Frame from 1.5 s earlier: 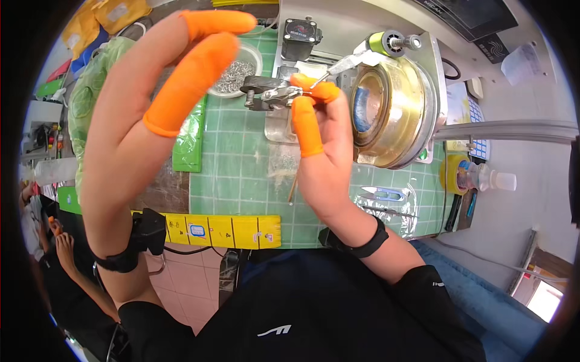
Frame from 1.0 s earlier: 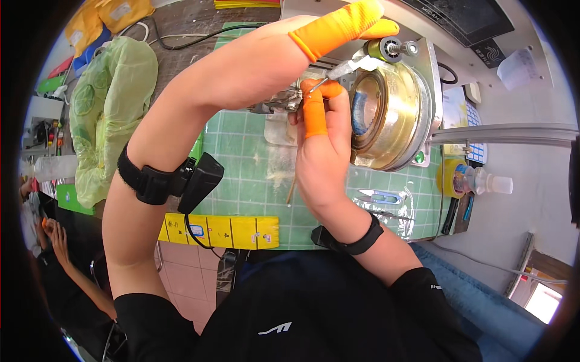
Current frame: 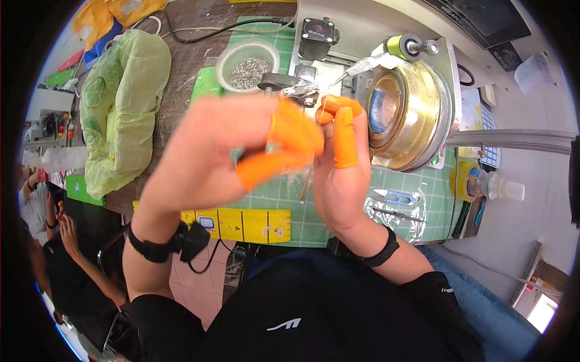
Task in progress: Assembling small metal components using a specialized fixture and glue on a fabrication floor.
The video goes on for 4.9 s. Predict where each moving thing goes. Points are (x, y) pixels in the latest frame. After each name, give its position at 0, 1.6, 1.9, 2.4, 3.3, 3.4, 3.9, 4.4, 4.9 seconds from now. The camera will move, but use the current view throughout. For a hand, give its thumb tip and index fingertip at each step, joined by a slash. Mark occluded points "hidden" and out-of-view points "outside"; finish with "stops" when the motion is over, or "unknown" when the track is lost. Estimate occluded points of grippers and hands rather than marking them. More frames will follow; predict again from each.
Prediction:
thin wooden stick: (305, 184) (305, 184) (305, 184) (318, 153) (337, 133) (348, 144) (356, 153) (325, 168) (325, 168)
left hand: (293, 159)/(293, 146) (304, 202)/(305, 193) (305, 192)/(308, 184) (302, 189)/(305, 183) (300, 188)/(305, 181) (301, 188)/(306, 182) (305, 190)/(308, 183) (302, 187)/(306, 182) (278, 185)/(281, 183)
right hand: (333, 115)/(328, 103) (292, 244)/(283, 220) (328, 210)/(318, 193) (320, 196)/(315, 186) (346, 189)/(345, 161) (359, 207)/(357, 179) (382, 230)/(375, 204) (347, 218)/(353, 181) (443, 180)/(450, 156)

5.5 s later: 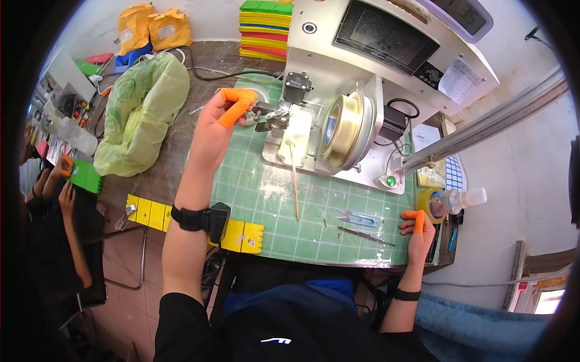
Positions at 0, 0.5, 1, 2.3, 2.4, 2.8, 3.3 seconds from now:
left hand: (241, 103)/(248, 97) (238, 107)/(245, 98) (233, 110)/(237, 103) (255, 104)/(261, 97) (252, 105)/(259, 98) stops
right hand: (420, 213)/(407, 214) (412, 215)/(405, 222) (403, 215)/(395, 225) (413, 205)/(400, 215) (411, 205)/(401, 213) stops

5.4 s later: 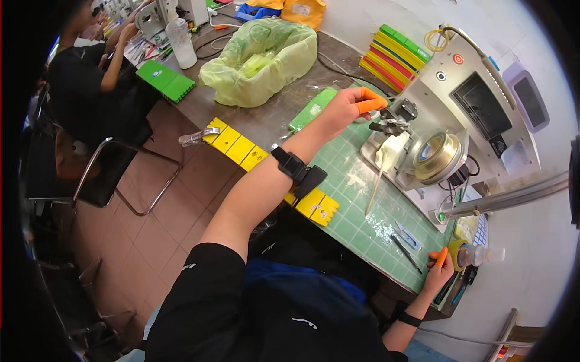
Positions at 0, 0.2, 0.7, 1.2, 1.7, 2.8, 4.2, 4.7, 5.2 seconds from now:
blue thread snips: (407, 236) (407, 236) (407, 236) (407, 236) (401, 237) (392, 242) (401, 158) (404, 204) (410, 232)
left hand: (374, 103)/(381, 104) (376, 104)/(382, 105) (374, 104)/(381, 104) (365, 101)/(374, 99) (346, 102)/(356, 98) (398, 125)/(398, 125) (396, 125)/(397, 125) (390, 109)/(401, 107) (294, 107)/(313, 97)
right hand: (442, 253)/(435, 252) (440, 254)/(434, 253) (440, 253)/(434, 253) (438, 254)/(430, 257) (408, 251)/(414, 244) (395, 243)/(388, 237) (408, 158)/(393, 153) (412, 197)/(387, 213) (419, 225)/(398, 233)

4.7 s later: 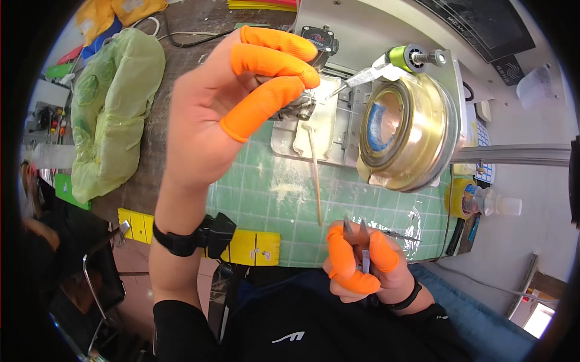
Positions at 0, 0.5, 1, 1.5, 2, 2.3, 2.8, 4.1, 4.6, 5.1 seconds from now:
blue thread snips: (361, 246) (389, 240) (412, 216) (395, 216) (392, 213) stops
left hand: (268, 88)/(292, 67) (162, 146)/(176, 113) (179, 105)/(195, 82) (105, 181)/(93, 131) (187, 144)/(190, 101) (89, 157)/(83, 117) unknown
right hand: (374, 223)/(336, 268) (403, 223)/(373, 246) (411, 210)/(404, 208) (389, 216)/(394, 203) (294, 278)/(290, 260) (247, 303)/(221, 275) (273, 339)/(271, 328) (259, 348)/(252, 336) (244, 353)/(230, 338) (257, 328)/(238, 293)

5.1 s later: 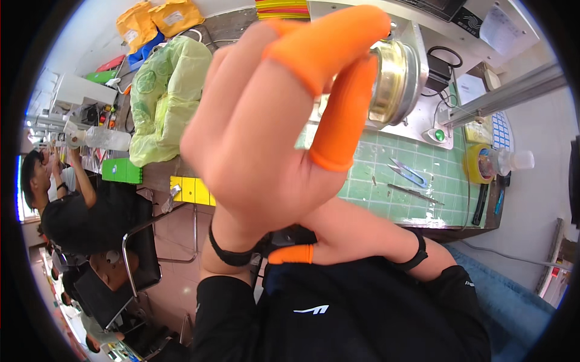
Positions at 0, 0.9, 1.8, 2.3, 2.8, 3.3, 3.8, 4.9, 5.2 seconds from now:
white glue bottle with blue tip: (520, 160) (520, 160) (520, 160) (520, 160) (520, 160) (520, 160) (520, 160) (537, 134) (389, 56)
small metal hook on thin line: hidden hidden hidden hidden (327, 77) (330, 73) hidden (337, 97) (337, 94)
left hand: (345, 68)/(355, 38) (349, 263)/(371, 227) (299, 89)/(310, 69) (304, 90)/(313, 66) (306, 96)/(315, 80) (318, 80)/(317, 65) (312, 108)/(314, 99) (325, 101)/(327, 88) (332, 97)/(326, 85)
right hand: (281, 258)/(268, 223) (346, 176)/(339, 154) (341, 88)/(330, 83) (331, 83)/(335, 76) (334, 77)/(330, 75) (332, 82)/(334, 77) (317, 112)/(315, 111) unknown

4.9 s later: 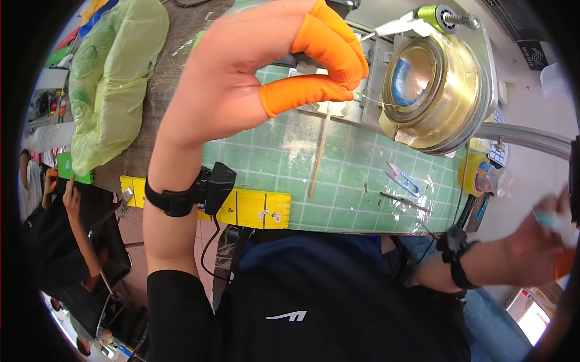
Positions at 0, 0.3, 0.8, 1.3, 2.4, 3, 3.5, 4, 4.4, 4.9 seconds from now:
white glue bottle with blue tip: (562, 226) (502, 96) (490, 86) (492, 87) (469, 104) (527, 189) (522, 192) hidden hidden hidden
black needle tool: (403, 202) (403, 202) (403, 202) (403, 202) (403, 202) (403, 202) (400, 199) (544, 232) (490, 108) (475, 125)
small metal hook on thin line: (359, 94) (367, 96) (365, 94) (369, 94) hidden hidden hidden (359, 86) (366, 85) (366, 87)
left hand: (336, 94)/(347, 78) (355, 96)/(352, 76) (355, 99)/(351, 72) (353, 100)/(355, 77) (299, 85)/(297, 66) (269, 63)/(264, 55) (308, 77)/(309, 58) (335, 90)/(342, 78) (352, 92)/(345, 72) (351, 87)/(342, 67)

